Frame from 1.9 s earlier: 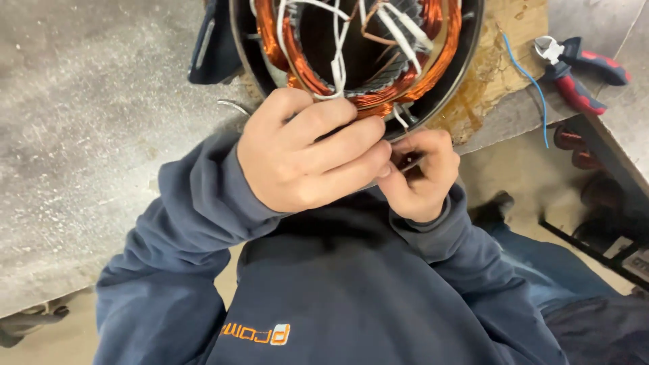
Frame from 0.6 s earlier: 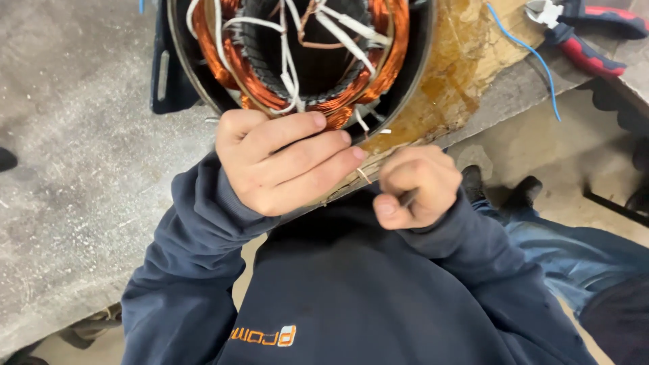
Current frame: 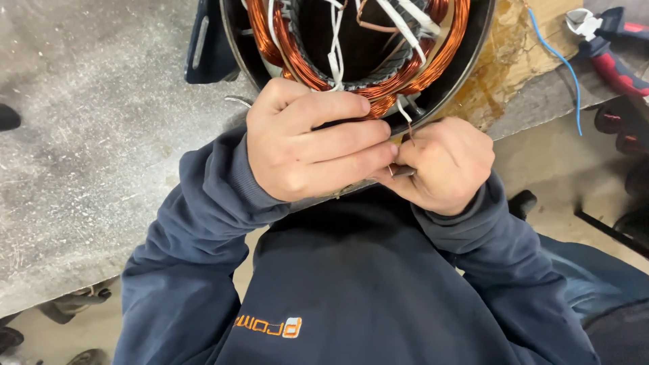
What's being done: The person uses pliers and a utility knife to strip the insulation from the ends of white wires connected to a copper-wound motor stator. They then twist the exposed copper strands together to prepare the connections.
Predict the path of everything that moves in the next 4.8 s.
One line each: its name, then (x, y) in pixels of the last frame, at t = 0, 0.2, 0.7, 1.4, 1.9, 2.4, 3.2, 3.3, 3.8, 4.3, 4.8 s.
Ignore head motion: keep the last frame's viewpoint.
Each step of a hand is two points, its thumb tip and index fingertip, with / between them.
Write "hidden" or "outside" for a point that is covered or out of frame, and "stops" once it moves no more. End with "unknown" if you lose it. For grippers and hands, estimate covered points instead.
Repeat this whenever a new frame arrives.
small metal utility knife blade: (403, 170) (399, 174) (418, 177) (393, 176) (401, 178) (404, 178) (408, 176) (410, 179) (408, 179) (411, 181) (416, 173)
left hand: (365, 147)/(390, 141) (363, 149)/(391, 142) (358, 148)/(391, 142) (366, 150)/(390, 143) (360, 152)/(390, 140) (366, 160)/(386, 142) (362, 164)/(385, 142) (363, 165)/(383, 143) (350, 155)/(375, 145) (350, 157)/(359, 152) (357, 164)/(357, 159)
right hand: (367, 155)/(405, 150) (367, 161)/(402, 156) (362, 184)/(413, 163) (365, 160)/(403, 164) (360, 172)/(413, 162) (370, 153)/(413, 163) (365, 173)/(415, 161) (366, 174)/(414, 164) (363, 186)/(418, 157) (387, 169)/(426, 156) (383, 176)/(430, 148)

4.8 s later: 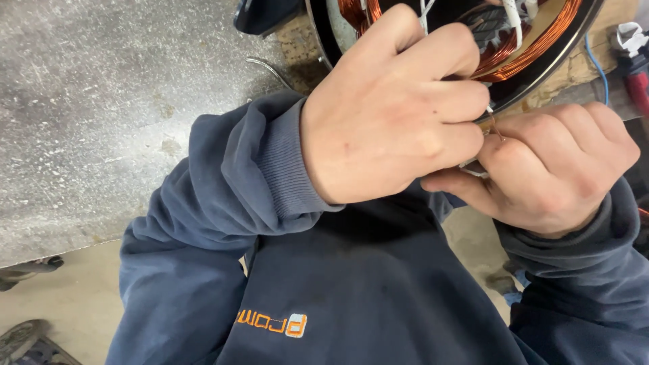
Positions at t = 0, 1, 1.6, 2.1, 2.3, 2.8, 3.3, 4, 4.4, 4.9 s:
small metal utility knife blade: (474, 168) (475, 167) (481, 165) (503, 161) (493, 161) (488, 158) (490, 160) (492, 164) (487, 164) (486, 165)
left hand: (431, 149)/(431, 143) (433, 143)/(434, 135) (436, 140)/(441, 133) (444, 148)/(439, 142) (445, 148)/(445, 142) (448, 145)/(452, 135) (450, 144)/(449, 136) (454, 145)/(450, 133) (455, 149)/(450, 133) (458, 153)/(450, 135)
right hand: (434, 168)/(496, 144) (436, 168)/(496, 142) (438, 171)/(502, 147) (439, 176)/(505, 135) (439, 166)/(501, 134) (435, 159)/(501, 139) (436, 157)/(499, 136) (439, 158)/(500, 140) (437, 153)/(498, 146) (439, 151)/(497, 142)

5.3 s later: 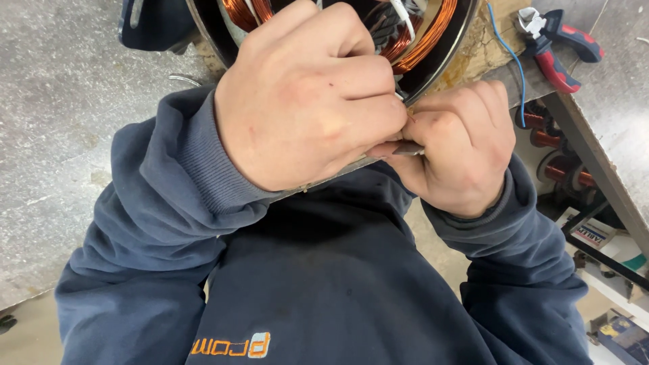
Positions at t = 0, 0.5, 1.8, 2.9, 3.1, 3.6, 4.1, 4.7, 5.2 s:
small metal utility knife blade: (409, 149) hidden (403, 175) (375, 178) (374, 178) (379, 177) hidden hidden (406, 174)
left hand: (370, 142)/(362, 127) (363, 132)/(376, 119) (386, 128)/(398, 133) (392, 132)/(399, 131) (391, 134)/(402, 133) (393, 134)/(412, 119) (385, 127)/(398, 126) (366, 130)/(379, 135) (362, 134)/(377, 133)
right hand: (361, 142)/(412, 122) (389, 184)/(423, 149) (377, 199)/(387, 175) (381, 190)/(393, 157) (384, 187)/(397, 161) (389, 183)/(404, 166) (400, 223)/(448, 194) (416, 189)/(438, 168) (408, 187)/(430, 149)

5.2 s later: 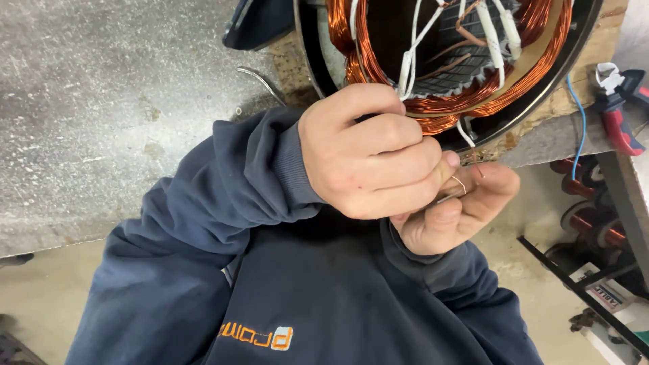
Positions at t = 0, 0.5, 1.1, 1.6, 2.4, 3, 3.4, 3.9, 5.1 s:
small metal utility knife blade: (446, 199) (449, 199) (454, 199) (457, 199) (464, 192) (453, 206) (443, 206) (424, 199) hidden
white-sleeved lead wire with copper ends: (458, 182) (453, 184) (465, 175) (463, 174) (457, 173) (474, 177) (466, 182) hidden (445, 194)
left hand: (418, 154)/(435, 158) (414, 156)/(429, 159) (420, 148)/(424, 158) (416, 150)/(434, 152) (416, 149)/(421, 154) (423, 150)/(430, 159) (437, 154)/(454, 153) (440, 169)/(457, 165) (424, 169)/(458, 168)
right hand: (446, 213)/(476, 180) (446, 207)/(466, 192) (456, 211)/(486, 178) (458, 207)/(477, 195) (461, 201)/(486, 187) (473, 210)/(494, 176) (467, 227)/(476, 200) (436, 216)/(452, 184) (407, 208)/(436, 194)

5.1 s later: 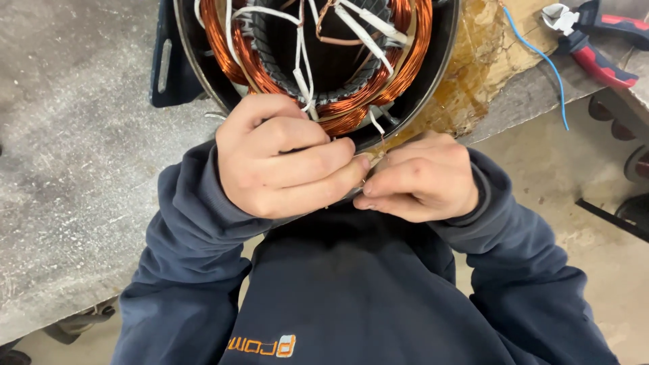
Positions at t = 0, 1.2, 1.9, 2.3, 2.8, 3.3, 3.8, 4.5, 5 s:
small metal utility knife blade: hidden (372, 241) (380, 183) (366, 246) (376, 186) (378, 179) hidden hidden hidden
white-sleeved lead wire with copper ends: (363, 182) (372, 185) (370, 182) (376, 189) (376, 189) (375, 190) (374, 190) (372, 192) (370, 194)
left hand: (342, 164)/(363, 156) (334, 161)/(351, 161) (334, 157)/(347, 158) (330, 163)/(344, 157) (336, 158)/(346, 156) (331, 158)/(343, 157) (330, 164)/(339, 162) (324, 169)/(334, 166) (325, 173)/(333, 170)
right hand: (360, 202)/(375, 183) (385, 230)/(367, 235) (389, 189)/(372, 191) (382, 240)/(366, 243) (381, 185)/(365, 189) (384, 180)/(362, 178) (398, 206)/(375, 210) (394, 211)/(371, 218) (397, 209)/(368, 214)

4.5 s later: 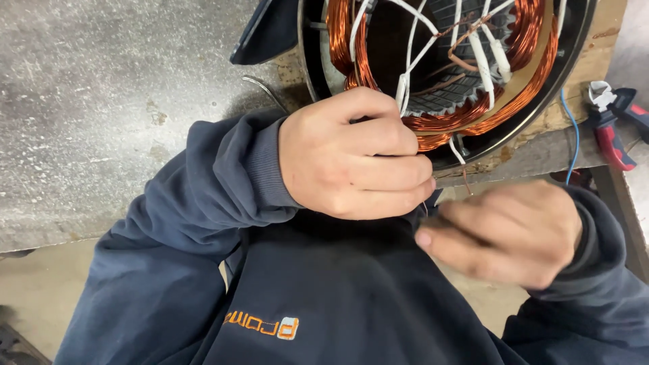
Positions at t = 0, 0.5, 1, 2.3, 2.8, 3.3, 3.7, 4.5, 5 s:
small metal utility knife blade: hidden hidden hidden hidden (368, 229) (384, 229) (398, 250) (398, 209) (388, 209)
white-sleeved lead wire with copper ends: (425, 207) (422, 209) hidden (374, 179) (374, 179) (370, 182) (383, 193) (379, 187) (384, 173)
left hand: (400, 174)/(415, 174) (399, 179)/(413, 178) (403, 183)/(413, 181) (416, 245)/(434, 249) (362, 211)/(355, 193) (372, 207)/(353, 218) (351, 224)/(339, 215) (365, 226)/(369, 202) (360, 267)/(367, 198)
right hand: (439, 231)/(422, 232) (439, 229)/(417, 227) (438, 206)/(415, 202) (366, 267)/(368, 254) (367, 239)/(358, 214) (383, 228)/(372, 212) (384, 236)/(386, 221) (386, 201)/(395, 192) (378, 198)/(388, 192)

